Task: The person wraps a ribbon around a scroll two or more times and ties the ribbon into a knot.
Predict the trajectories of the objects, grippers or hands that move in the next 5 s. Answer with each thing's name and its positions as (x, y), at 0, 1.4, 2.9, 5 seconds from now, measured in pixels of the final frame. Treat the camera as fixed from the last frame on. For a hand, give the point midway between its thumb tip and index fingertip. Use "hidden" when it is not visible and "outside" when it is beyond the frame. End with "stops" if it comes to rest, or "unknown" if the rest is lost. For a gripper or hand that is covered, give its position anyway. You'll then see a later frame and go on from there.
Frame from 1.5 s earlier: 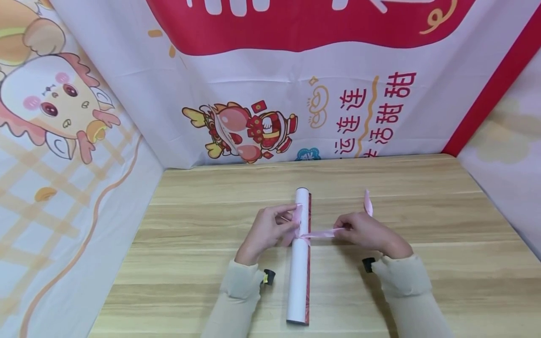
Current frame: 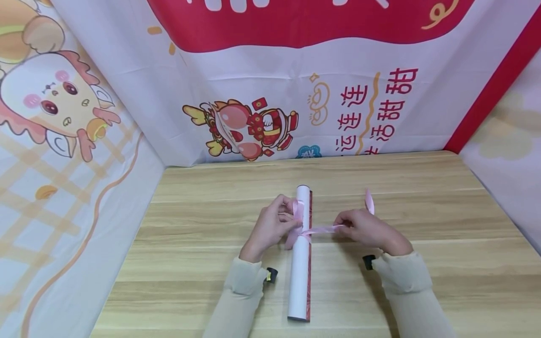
pink ribbon: (311, 231) (312, 231) (309, 217) (304, 215)
left hand: (295, 215) (297, 212) (299, 213) (306, 226)
right hand: (330, 229) (334, 224) (320, 211) unknown

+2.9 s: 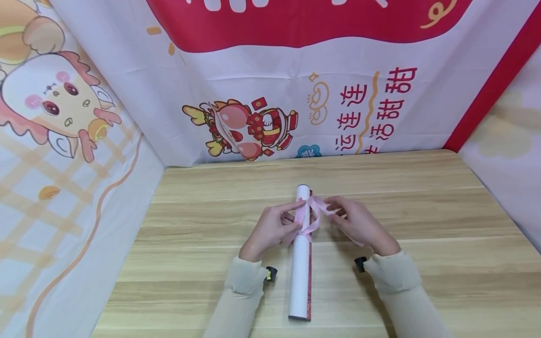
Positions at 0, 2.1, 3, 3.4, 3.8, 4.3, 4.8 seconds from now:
pink ribbon: (309, 216) (304, 215) (303, 224) (304, 223) (293, 229) (290, 240) (302, 235)
left hand: (299, 213) (307, 226) (301, 210) (299, 210) (298, 214) (299, 223) (297, 224)

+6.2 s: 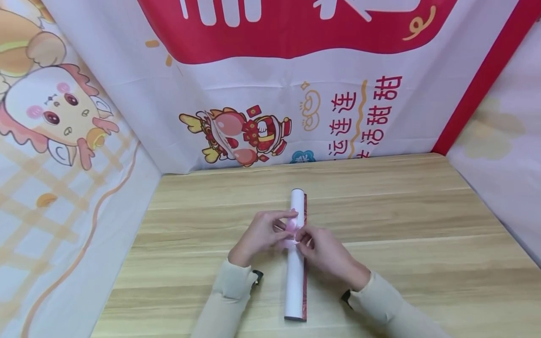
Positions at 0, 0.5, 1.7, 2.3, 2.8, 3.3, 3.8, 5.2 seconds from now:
left hand: (292, 224) (290, 221) (288, 218) (287, 220) (285, 219) (282, 218) (276, 222) (264, 238)
right hand: (293, 244) (295, 237) (292, 229) (290, 226) (288, 222) (294, 224) (311, 225) (332, 238)

